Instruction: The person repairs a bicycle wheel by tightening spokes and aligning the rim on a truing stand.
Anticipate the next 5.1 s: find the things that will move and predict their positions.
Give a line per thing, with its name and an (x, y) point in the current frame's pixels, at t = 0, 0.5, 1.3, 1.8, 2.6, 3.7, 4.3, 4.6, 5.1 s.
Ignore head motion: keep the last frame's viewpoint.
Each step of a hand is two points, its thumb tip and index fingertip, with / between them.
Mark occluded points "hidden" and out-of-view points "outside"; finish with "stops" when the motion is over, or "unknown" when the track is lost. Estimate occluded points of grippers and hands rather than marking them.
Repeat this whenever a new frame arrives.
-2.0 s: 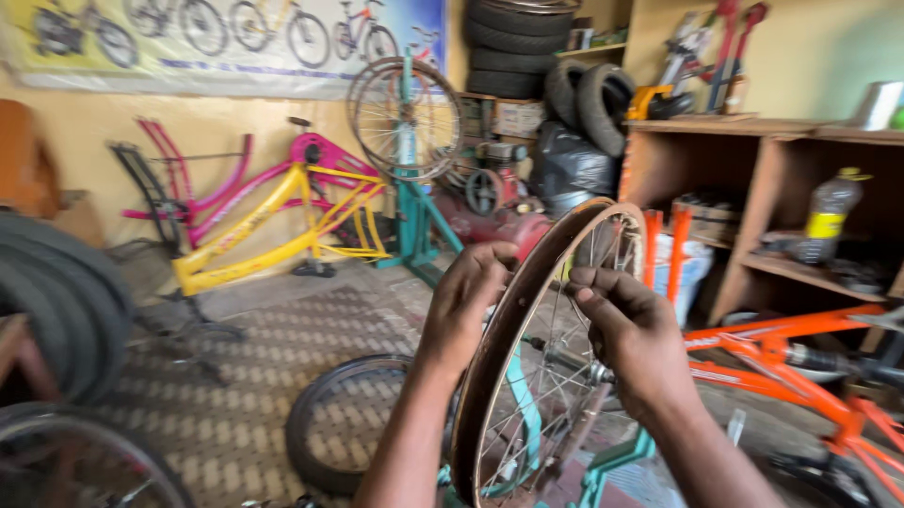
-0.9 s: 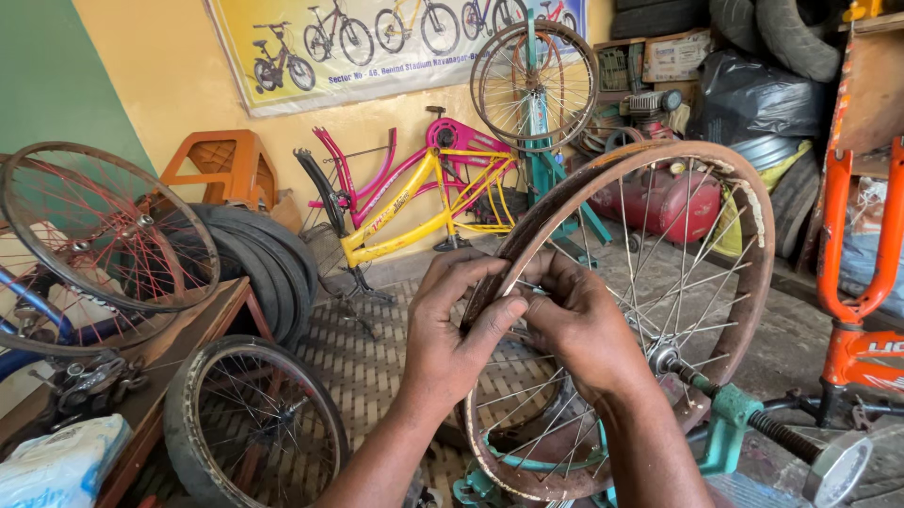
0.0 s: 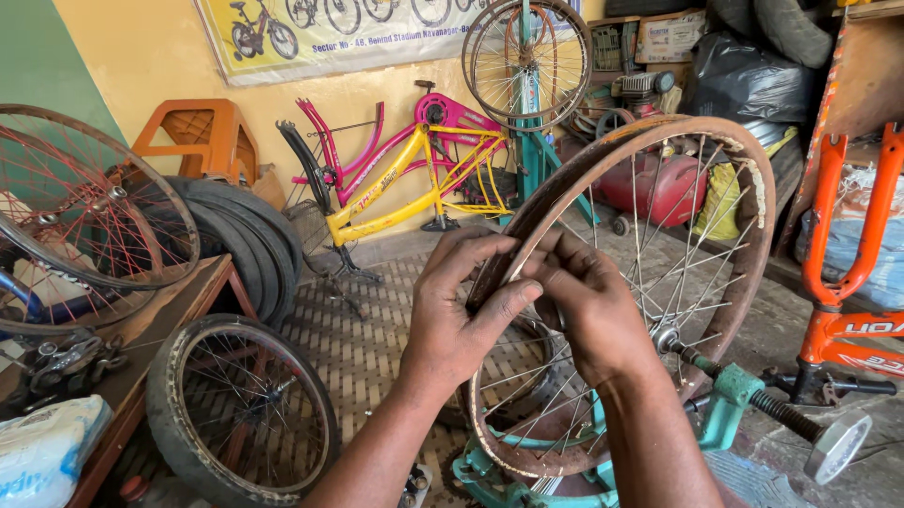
rusty spoked bicycle wheel: (621, 301) (608, 300) (587, 306) (584, 282) (584, 282) (637, 277) stops
round metal spoke wrench: hidden hidden (668, 331) (514, 283) (524, 269) (542, 235) (542, 242) (541, 241) (552, 261)
left hand: (535, 288)/(511, 243) (538, 296)/(524, 246) (527, 265)/(500, 215) (515, 287)/(514, 297) (511, 284)/(504, 275) (496, 259)/(503, 217) (500, 259)/(504, 219) (501, 260)/(507, 219) (523, 273)/(522, 246)
right hand: (538, 271)/(523, 249) (559, 259)/(547, 250) (894, 241)/(720, 246) (532, 307)/(546, 273) (544, 295)/(534, 288) (537, 250)/(547, 219) (555, 250)/(550, 233) (530, 272)/(545, 243) (577, 253)/(568, 244)

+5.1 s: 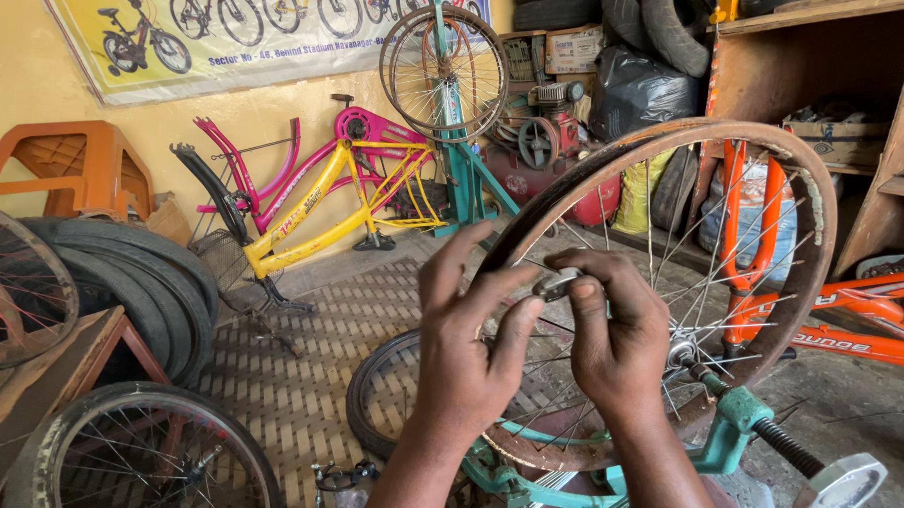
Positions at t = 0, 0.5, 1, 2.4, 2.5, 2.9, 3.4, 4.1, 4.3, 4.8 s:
round metal spoke wrench: (557, 284) (536, 271) (537, 262) (515, 276) (525, 276) stops
left hand: (538, 303)/(529, 272) (537, 306)/(530, 284) (499, 290)/(492, 249) (488, 299)/(483, 256) (489, 301)/(487, 256) (495, 301)/(488, 257) stops
right hand: (585, 273)/(570, 263) (550, 299)/(543, 276) (541, 280)/(544, 264) (518, 291)/(530, 284) (510, 292)/(551, 250) (527, 296)/(535, 257) (510, 300)/(555, 259) (512, 297)/(528, 248) (516, 299)/(533, 274) (508, 296)/(541, 268)

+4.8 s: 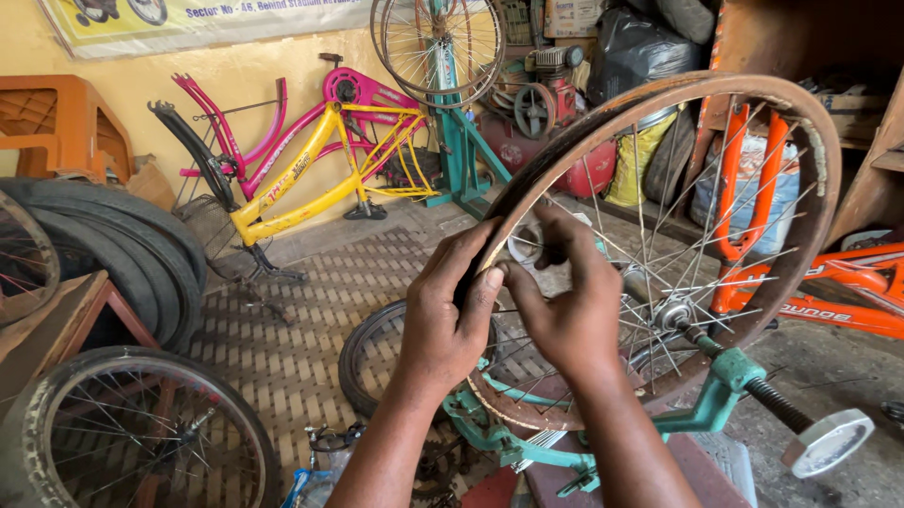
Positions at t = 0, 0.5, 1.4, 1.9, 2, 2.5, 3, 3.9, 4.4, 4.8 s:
rusty spoked bicycle wheel: (654, 254) (653, 254) (651, 259) (650, 257) (649, 258) (650, 261) (653, 257) (653, 260) (642, 272) (622, 274)
round metal spoke wrench: (525, 244) (524, 243) (526, 244) (527, 239) (530, 243) (524, 242) (527, 237) (528, 243) (561, 237) (685, 240)
left hand: (498, 266)/(494, 219) (498, 268)/(495, 217) (498, 269)/(497, 218) (500, 268)/(497, 218) (499, 270)/(497, 218) (501, 267)/(499, 217) (498, 264)/(501, 222) (498, 267)/(499, 223) (492, 271)/(488, 223) (490, 271)/(482, 237)
right hand: (507, 261)/(542, 232) (519, 253)/(556, 237) (522, 254)/(549, 222) (526, 261)/(532, 247) (513, 258)/(552, 234) (532, 267)/(531, 243) (510, 267)/(537, 215) (507, 267)/(535, 243) (555, 264)/(568, 255) (673, 227)/(661, 222)

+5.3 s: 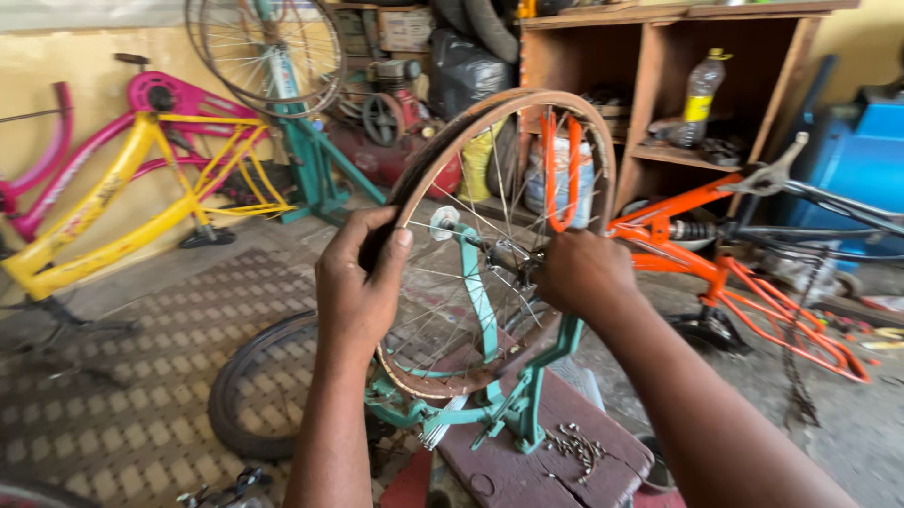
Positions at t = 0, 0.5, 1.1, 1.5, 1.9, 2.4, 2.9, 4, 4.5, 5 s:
rusty spoked bicycle wheel: (497, 246) (494, 247) (497, 246) (503, 240) (483, 251) (534, 264) (528, 262) (517, 254) (503, 251) (490, 245)
round metal spoke wrench: hidden hidden (460, 256) (580, 238) (598, 240) (643, 201) hidden hidden (538, 354) (484, 364)
teal truing stand on a maroon board: (489, 406) (489, 409) (486, 405) (493, 408) (486, 421) (529, 433) (515, 417) stops
worn blue low stool: hidden hidden hidden (478, 484) (521, 504) outside (535, 507) stops
left hand: (404, 231)/(397, 217) (399, 237)/(399, 227) (400, 263)/(392, 236) (402, 286)/(383, 257) (399, 295)/(377, 282) (531, 351)/(516, 329) (531, 375)/(532, 350) (519, 422)/(508, 417) (484, 399)/(470, 376) (481, 402)/(461, 377)
right hand: (544, 276)/(566, 272) (551, 275)/(569, 285) (457, 276)/(460, 267) (571, 266)/(583, 265) (590, 261)/(598, 259) (639, 205)/(647, 208) (665, 279)/(673, 279) (556, 365)/(548, 351) (548, 357)/(531, 339) (499, 365)/(480, 352)

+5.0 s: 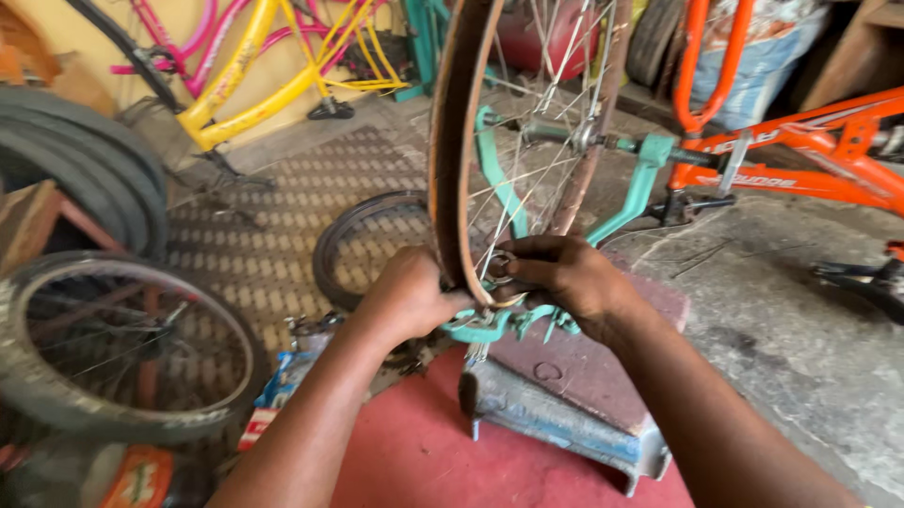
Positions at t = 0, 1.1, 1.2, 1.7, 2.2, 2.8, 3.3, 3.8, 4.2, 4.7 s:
rusty spoked bicycle wheel: (530, 130) (518, 138) (521, 139) (515, 139) (515, 138) (510, 142) (503, 141) (508, 142) (503, 139) (513, 137)
round metal spoke wrench: (500, 265) (486, 281) (490, 286) (489, 276) (487, 283) (486, 285) (477, 288) (479, 288) (482, 288) hidden
left hand: (480, 300)/(470, 272) (465, 306)/(476, 287) (465, 308)/(477, 286) (468, 308)/(478, 287) (465, 309)/(474, 287) (467, 304)/(475, 286) (461, 303)/(465, 278) (459, 306)/(463, 281) (456, 301)/(459, 272) (460, 312)/(457, 285)
right hand: (511, 269)/(502, 253) (490, 265)/(489, 261) (494, 269)/(491, 266) (495, 259)/(496, 248) (495, 271)/(497, 256) (484, 268)/(490, 263) (477, 270)/(465, 253) (475, 268)/(468, 258) (488, 276)/(486, 267) (483, 274)/(466, 260)

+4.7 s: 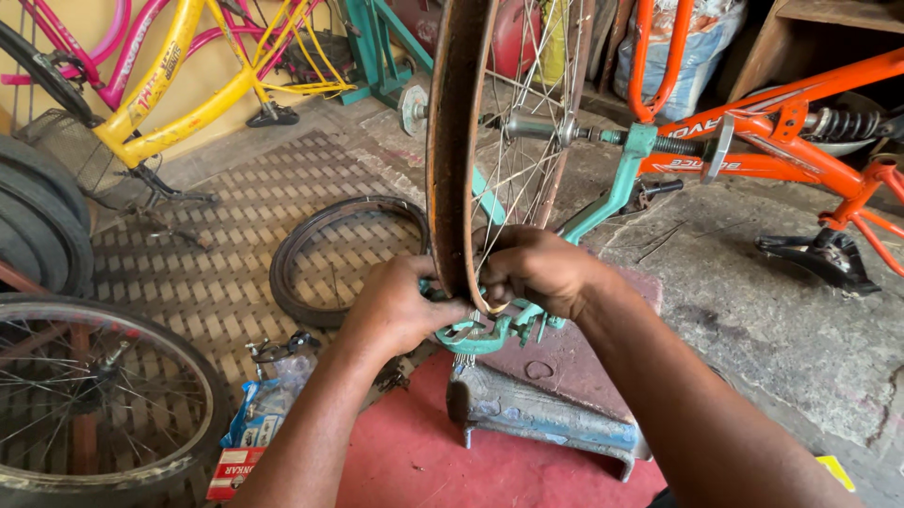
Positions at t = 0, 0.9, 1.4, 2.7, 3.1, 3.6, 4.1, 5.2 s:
right hand: (487, 273)/(465, 261) (494, 256)/(502, 250) (488, 272)/(473, 263) (485, 269)/(503, 261) (489, 265)/(483, 259) (496, 273)/(479, 260) (493, 270)/(503, 268) (486, 272)/(487, 272)

